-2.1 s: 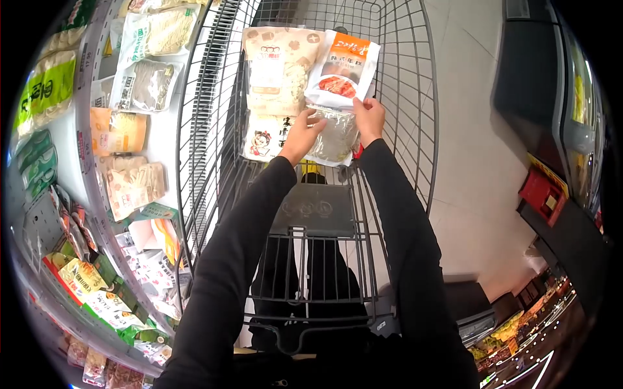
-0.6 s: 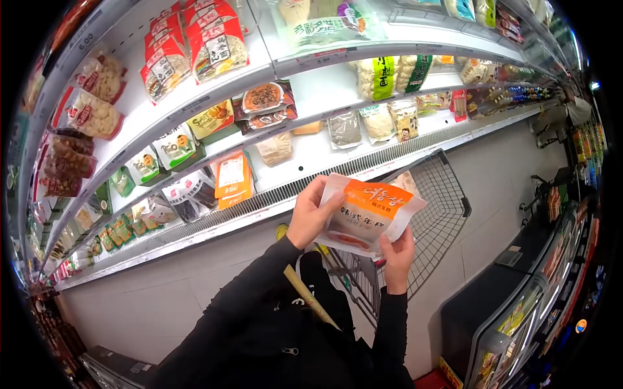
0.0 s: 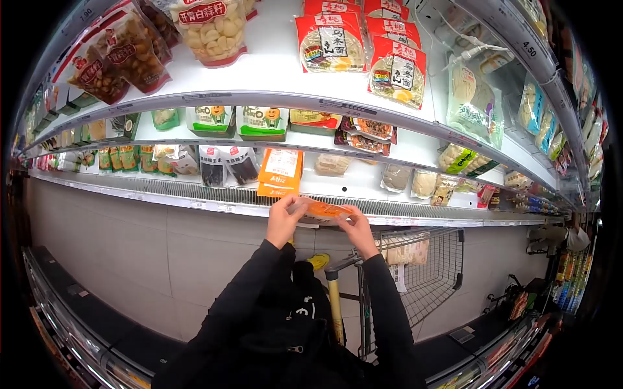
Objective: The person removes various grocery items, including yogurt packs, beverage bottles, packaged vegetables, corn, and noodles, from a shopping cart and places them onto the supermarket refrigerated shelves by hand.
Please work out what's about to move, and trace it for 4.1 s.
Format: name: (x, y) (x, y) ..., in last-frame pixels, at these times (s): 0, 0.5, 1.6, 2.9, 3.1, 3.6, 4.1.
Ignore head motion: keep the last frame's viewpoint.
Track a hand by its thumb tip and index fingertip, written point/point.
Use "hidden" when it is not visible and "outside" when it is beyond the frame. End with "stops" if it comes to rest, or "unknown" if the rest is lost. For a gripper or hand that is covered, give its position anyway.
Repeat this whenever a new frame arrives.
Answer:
orange and white rice cake pouch: (322, 211) (289, 187) (282, 167) stops
beige sliced noodle bag: (405, 248) (405, 248) (405, 248) (405, 248) (407, 249) (404, 248) (397, 262)
left hand: (307, 206)/(305, 206) (263, 179)/(267, 175) (370, 219)/(372, 213) (387, 264)/(389, 251) (393, 258)/(397, 242) (395, 252)/(394, 234) (394, 267)/(395, 256)
right hand: (337, 218)/(340, 208) (307, 187)/(306, 183) (400, 283)/(399, 280) (382, 280)/(382, 277) (392, 271)/(393, 271) (402, 264)/(399, 265) (393, 275)/(390, 271)

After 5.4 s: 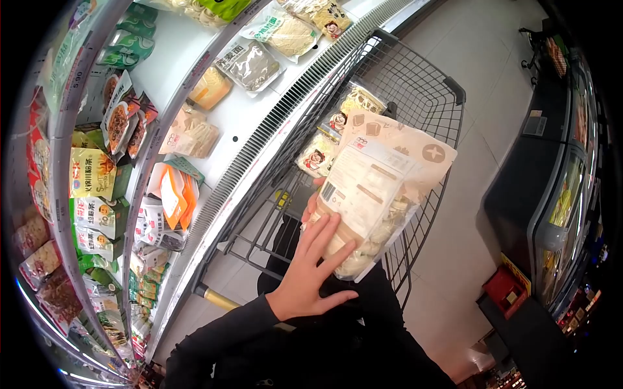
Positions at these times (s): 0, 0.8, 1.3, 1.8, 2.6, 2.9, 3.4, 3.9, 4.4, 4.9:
beige sliced noodle bag: (378, 193) (246, 183) (215, 171) (204, 158) (196, 157) stops
grey wire shopping cart: (350, 185) (350, 185) (350, 185) (350, 185) (350, 185) (343, 178) (352, 173) (379, 170) (414, 172) (414, 172)
left hand: (353, 290)/(353, 241) (199, 204)/(205, 186) (183, 188)/(195, 184) (182, 177)/(184, 169) (199, 159)/(196, 149) (283, 162)/(271, 133) (285, 142)/(286, 131) (291, 139)/(290, 128) (355, 171)/(366, 151) (347, 193)/(342, 172)
right hand: (365, 182)/(311, 181) (248, 193)/(253, 177) (200, 171)/(211, 160) (179, 159)/(191, 149) (357, 168)/(353, 168) (360, 225)/(369, 220) (357, 224)/(365, 219) (370, 190)/(381, 186) (374, 178)/(382, 179) (369, 177)/(378, 178)

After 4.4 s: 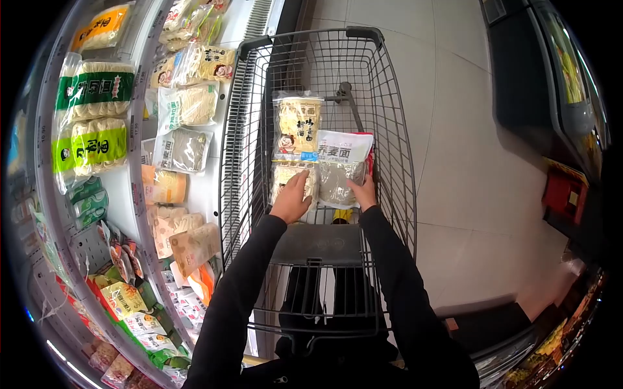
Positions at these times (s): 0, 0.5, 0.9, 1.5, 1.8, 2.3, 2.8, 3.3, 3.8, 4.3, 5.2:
grey and white buckwheat noodle bag: (343, 169) (341, 171) (338, 165) (309, 194) (294, 169) (268, 131) (145, 171) (159, 172) (186, 159) (184, 155) (190, 150)
left hand: (307, 198)/(306, 171) (321, 216)/(309, 196) (306, 188)/(289, 173) (299, 230)/(286, 200) (280, 212)/(270, 181) (246, 246)/(238, 189) (136, 182)/(154, 164) (160, 185)/(177, 178) (203, 170)/(198, 170) (202, 165)/(189, 165) (193, 154)/(196, 160)
right hand: (348, 181)/(360, 174) (335, 187)/(350, 179) (350, 188)/(358, 173) (332, 212)/(343, 170) (325, 176)/(337, 147) (309, 133)/(262, 157) (158, 146)/(172, 129) (153, 168)/(163, 147) (189, 157)/(184, 134) (183, 159)/(186, 149) (198, 134)/(202, 126)

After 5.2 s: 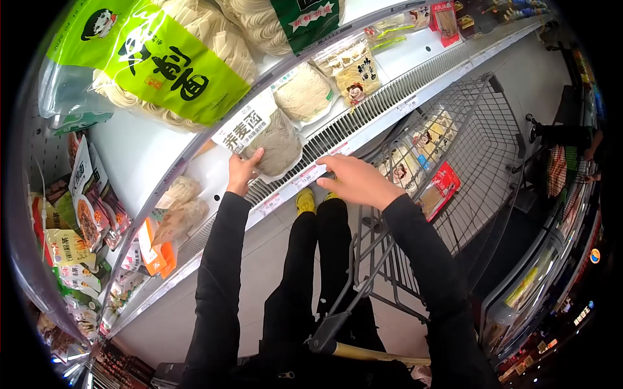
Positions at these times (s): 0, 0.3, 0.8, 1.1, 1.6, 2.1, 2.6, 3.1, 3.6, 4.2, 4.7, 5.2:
grey and white buckwheat noodle bag: (261, 139) (253, 142) (252, 138) (250, 133) (246, 132) (238, 118) (246, 120) stops
grey wire shopping cart: (428, 199) (428, 199) (428, 199) (428, 199) (428, 199) (428, 199) (428, 199) (428, 199) (446, 216) (445, 213) (452, 207) (452, 207)
left hand: (262, 149)/(252, 146) (259, 159)/(249, 153) (265, 163)/(243, 148) (243, 146)/(233, 138) (250, 158)/(241, 145) (241, 143)/(230, 129) (253, 174)/(241, 159) (320, 214)/(321, 212) (432, 213)/(438, 199) (444, 227)/(444, 215) (406, 211)/(399, 186) (410, 203)/(403, 179)
right hand: (321, 178)/(322, 162) (284, 154)/(289, 130) (284, 159)/(291, 127) (273, 152)/(281, 120) (270, 154)/(275, 131) (262, 133)/(265, 109) (291, 141)/(288, 125) (415, 184)/(414, 164) (458, 255)/(461, 243) (434, 232)/(434, 222) (426, 214)/(427, 209) (420, 203)/(419, 200)

